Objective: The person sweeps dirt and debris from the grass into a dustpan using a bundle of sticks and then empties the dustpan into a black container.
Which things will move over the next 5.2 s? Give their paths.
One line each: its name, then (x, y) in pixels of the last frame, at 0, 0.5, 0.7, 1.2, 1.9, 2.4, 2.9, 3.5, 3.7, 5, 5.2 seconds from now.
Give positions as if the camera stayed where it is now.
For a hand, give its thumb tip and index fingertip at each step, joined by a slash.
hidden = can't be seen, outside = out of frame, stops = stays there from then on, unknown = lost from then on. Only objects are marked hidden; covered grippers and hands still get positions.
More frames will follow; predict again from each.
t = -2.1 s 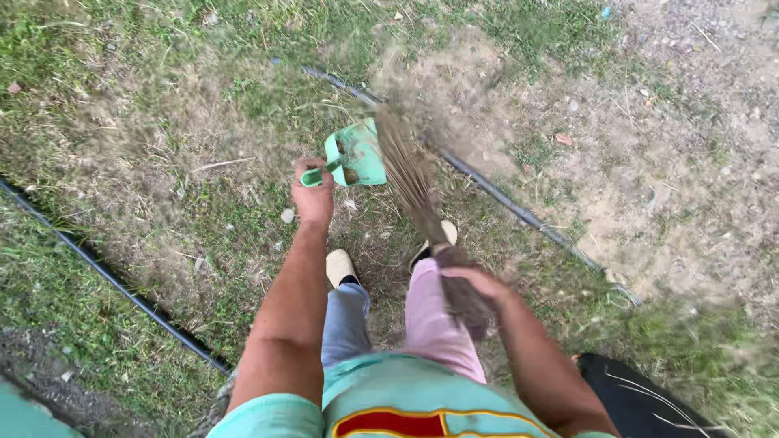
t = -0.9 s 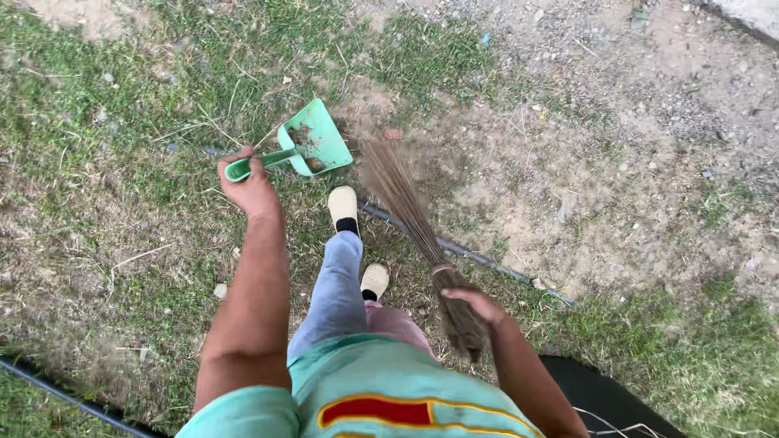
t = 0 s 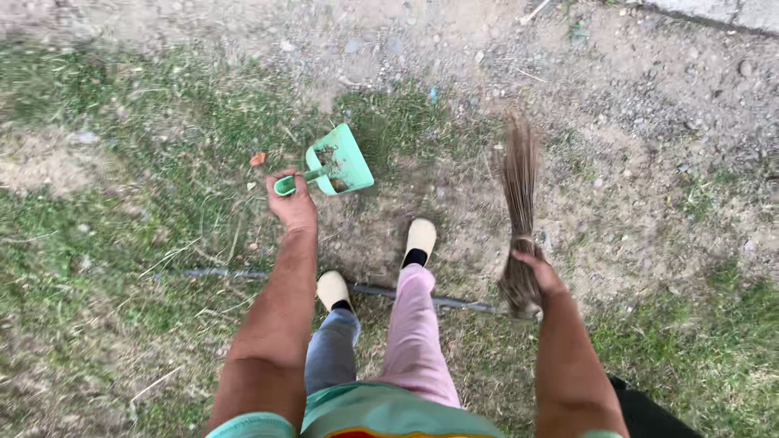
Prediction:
green long-handled dustpan: (335, 163) (381, 124) (381, 124) (336, 146) (144, 372) (156, 397) (127, 398) (84, 373) (84, 368) outside outside
stick bundle broom: (521, 219) (561, 206) (564, 173) (499, 191) (295, 347) (268, 336) (276, 219) (210, 193) (185, 264) (214, 393) (232, 408)
left hand: (300, 176)/(290, 175) (360, 143)/(354, 138) (358, 144)/(352, 139) (288, 190)/(278, 192) outside outside outside (81, 425)/(72, 435) (86, 409)/(75, 417) outside outside
right hand: (509, 256)/(513, 247) (591, 245)/(584, 232) (552, 195)/(544, 207) (553, 223)/(549, 223) (354, 349)/(347, 326) (292, 354)/(309, 314) (289, 239)/(307, 238) (235, 203)/(263, 192) (204, 253)/(236, 235) (243, 407)/(253, 380) (278, 412)/(280, 369)

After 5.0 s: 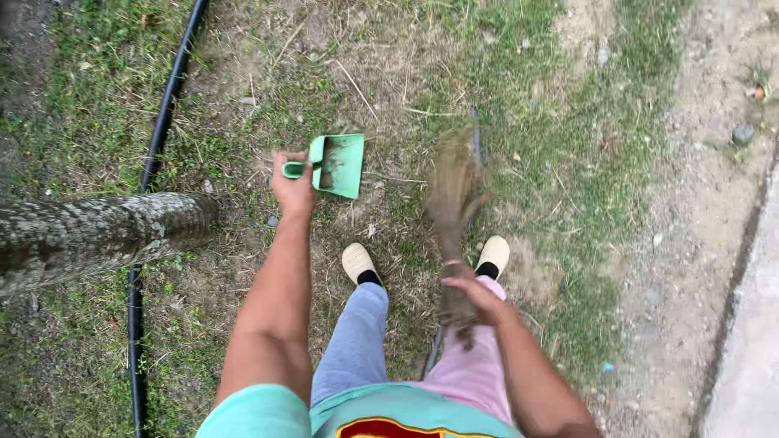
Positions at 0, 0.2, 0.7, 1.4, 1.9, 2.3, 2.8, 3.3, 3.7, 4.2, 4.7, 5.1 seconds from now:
green long-handled dustpan: (333, 165) (332, 163) (336, 189) (304, 173) (257, 103) (246, 89) (287, 67) (324, 50) (338, 26) outside outside outside
stick bundle broom: (453, 236) (433, 250) (414, 290) (346, 285) (307, 225) (364, 199) (449, 178) (452, 148) (425, 110) (433, 60) (540, 17) outside
left hand: (311, 161)/(302, 156) (315, 155)/(308, 150) (330, 187)/(327, 181) (283, 171)/(277, 162) (237, 109)/(226, 104) (223, 88)/(214, 85) (246, 63)/(239, 60) (280, 46)/(273, 43) (298, 17)/(291, 15) outside outside outside
right hand: (457, 279)/(458, 270) (469, 328)/(477, 304) (423, 353)/(423, 343) (362, 370)/(361, 350) (305, 284)/(314, 283) (335, 227)/(360, 228) (438, 215)/(456, 213) (467, 197)/(481, 189) (443, 155)/(452, 145) (435, 88)/(446, 102) (522, 27)/(528, 62) (550, 16)/(549, 18)

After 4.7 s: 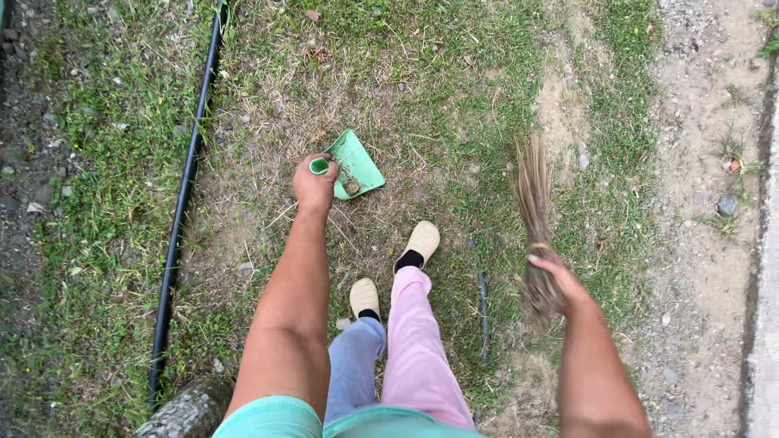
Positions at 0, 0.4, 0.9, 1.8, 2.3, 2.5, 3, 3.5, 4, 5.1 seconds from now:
green long-handled dustpan: (349, 167) (355, 146) (368, 127) (360, 23) outside outside outside outside outside outside
stick bundle broom: (537, 231) (500, 220) (435, 193) (538, 67) (485, 61) outside outside outside outside outside
left hand: (331, 165)/(324, 157) (333, 137)/(328, 131) (326, 121)/(320, 115) (336, 20)/(332, 13) outside outside outside outside outside outside
right hand: (523, 258)/(529, 261) (553, 270)/(547, 240) (493, 233)/(477, 211) (561, 104)/(561, 106) (542, 83)/(534, 88) (578, 29)/(570, 61) outside outside outside outside

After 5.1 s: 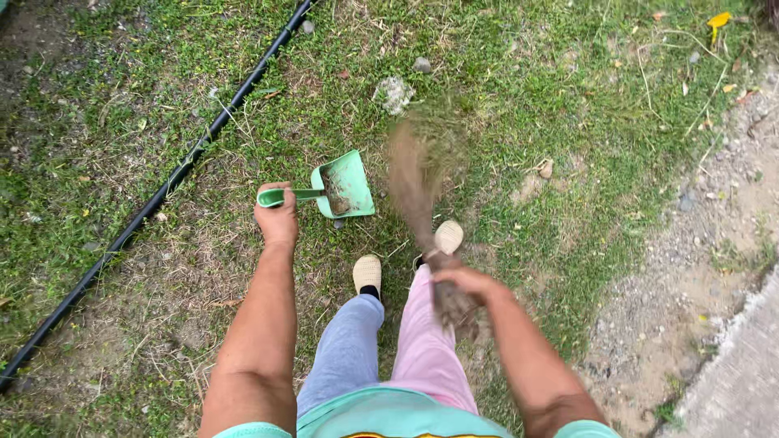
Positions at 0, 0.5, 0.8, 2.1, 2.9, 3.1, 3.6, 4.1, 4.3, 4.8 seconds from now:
green long-handled dustpan: (336, 189) (352, 139) (363, 97) (291, 23) (297, 142) (298, 149) (290, 191) (313, 281) (316, 291) (291, 304)
stick bundle broom: (422, 229) (563, 143) (483, 159) (420, 41) outside outside outside (391, 105) (384, 89) (344, 101)
left hand: (289, 190)/(285, 186) (278, 152)/(274, 152) (328, 139)/(320, 133) (266, 55)/(259, 51) (290, 201)/(284, 206) (293, 199)/(285, 204) (306, 275)/(298, 284) (335, 313)/(329, 321) (335, 309)/(329, 315) (312, 337)/(303, 348)
right hand: (439, 274)/(450, 262) (577, 190)/(571, 191) (530, 206)/(515, 180) (470, 44)/(471, 66) outside outside outside (445, 60)/(438, 66) (435, 78)/(451, 82) (399, 69)/(404, 69)

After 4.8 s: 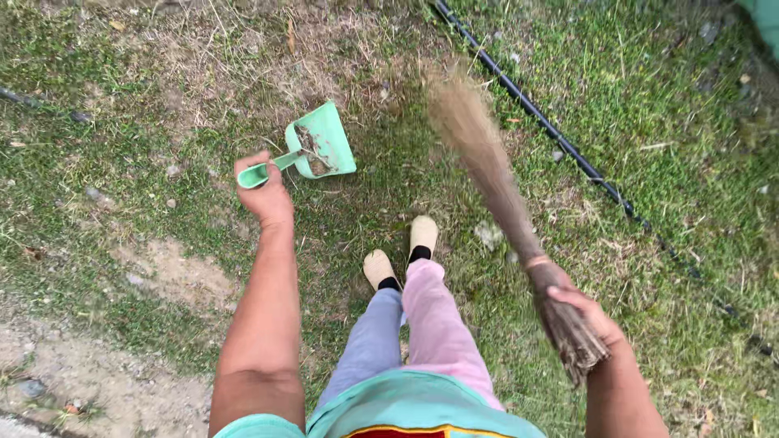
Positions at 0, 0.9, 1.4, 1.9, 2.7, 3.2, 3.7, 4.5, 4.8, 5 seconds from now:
green long-handled dustpan: (314, 145) (324, 99) (252, 83) (170, 67) (171, 55) (180, 43) (178, 40) (163, 52) (118, 53) (92, 75)
stick bundle broom: (515, 221) (421, 155) (453, 108) (415, 89) (322, 46) outside outside outside (335, 4) (316, 53)
left hand: (276, 166)/(265, 158) (305, 115)/(299, 109) (182, 86)/(166, 75) (153, 86)/(137, 78) (169, 72)/(156, 71) (201, 70)/(190, 64) (195, 81)/(184, 74) (180, 95)/(173, 88) (96, 101)/(85, 92) (79, 113)/(71, 105)
right hand: (545, 284)/(535, 275) (447, 192)/(448, 196) (452, 154)/(457, 162) (430, 131)/(436, 136) (342, 81)/(358, 67) outside outside outside (357, 5)/(373, 3) (325, 85)/(338, 104)

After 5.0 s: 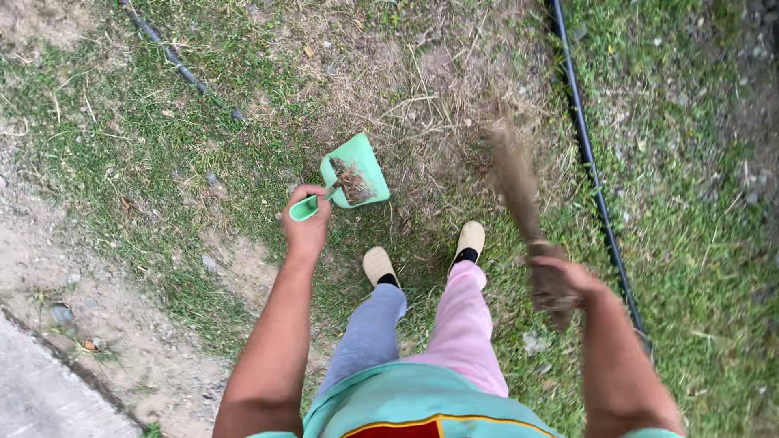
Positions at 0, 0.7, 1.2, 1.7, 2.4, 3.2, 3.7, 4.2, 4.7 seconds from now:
green long-handled dustpan: (351, 175) (358, 180) (394, 181) (353, 161) (320, 144) (310, 149) (322, 148) (329, 134) (321, 129)
stick bundle broom: (527, 221) (453, 284) (511, 197) (558, 221) (436, 249) (361, 259) (415, 239) (491, 176) (475, 150)
left hand: (325, 201)/(325, 195) (375, 213)/(373, 206) (388, 200)/(386, 195) (338, 180)/(337, 174) (344, 189)/(341, 180) (340, 197)/(338, 189) (339, 194)/(340, 187) (340, 190)/(343, 183) (322, 179)/(323, 170)
right hand: (531, 261)/(522, 263) (480, 329)/(466, 340) (504, 243)/(520, 230) (571, 257)/(567, 232) (438, 293)/(436, 292) (358, 310)/(359, 315) (413, 281)/(419, 276) (480, 227)/(489, 228) (498, 207)/(505, 171)

